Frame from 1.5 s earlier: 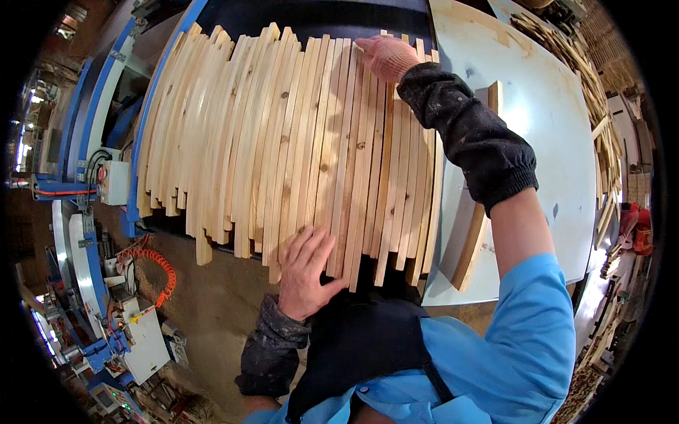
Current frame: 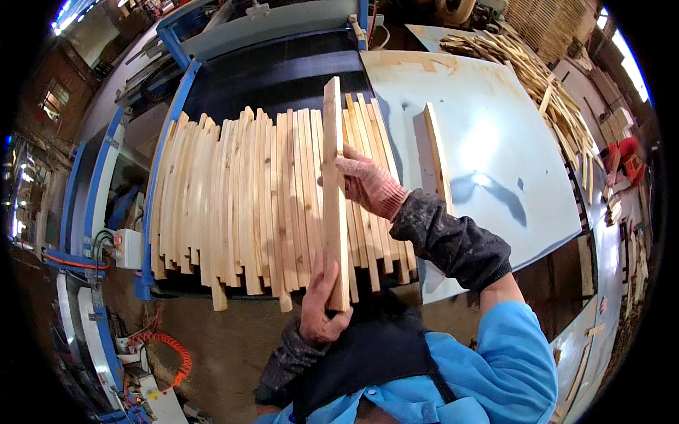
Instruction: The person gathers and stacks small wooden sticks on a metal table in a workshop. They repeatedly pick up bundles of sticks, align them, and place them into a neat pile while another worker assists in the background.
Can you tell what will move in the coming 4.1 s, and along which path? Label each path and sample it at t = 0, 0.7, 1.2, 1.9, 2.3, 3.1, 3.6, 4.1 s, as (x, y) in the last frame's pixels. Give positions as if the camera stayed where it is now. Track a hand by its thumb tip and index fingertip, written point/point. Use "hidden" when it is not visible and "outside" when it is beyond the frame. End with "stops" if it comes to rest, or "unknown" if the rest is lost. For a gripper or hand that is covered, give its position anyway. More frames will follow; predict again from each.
long wooden stick: (334, 191) (330, 187) (388, 167) (484, 209) (497, 267) (524, 335) (510, 378) (551, 361)
left hand: (350, 308)/(334, 262) (277, 317)/(260, 275) (133, 274)/(111, 265) (133, 250)/(117, 238) (307, 278)/(313, 258) (512, 296)/(519, 286) (524, 316)/(525, 310) (557, 307)/(556, 304)
right hand: (338, 163)/(329, 152) (326, 214)/(330, 193) (387, 178)/(388, 178) (470, 223)/(474, 211) (482, 282)/(486, 270) (503, 351)/(511, 343) (507, 376)/(507, 377) (552, 356)/(548, 358)

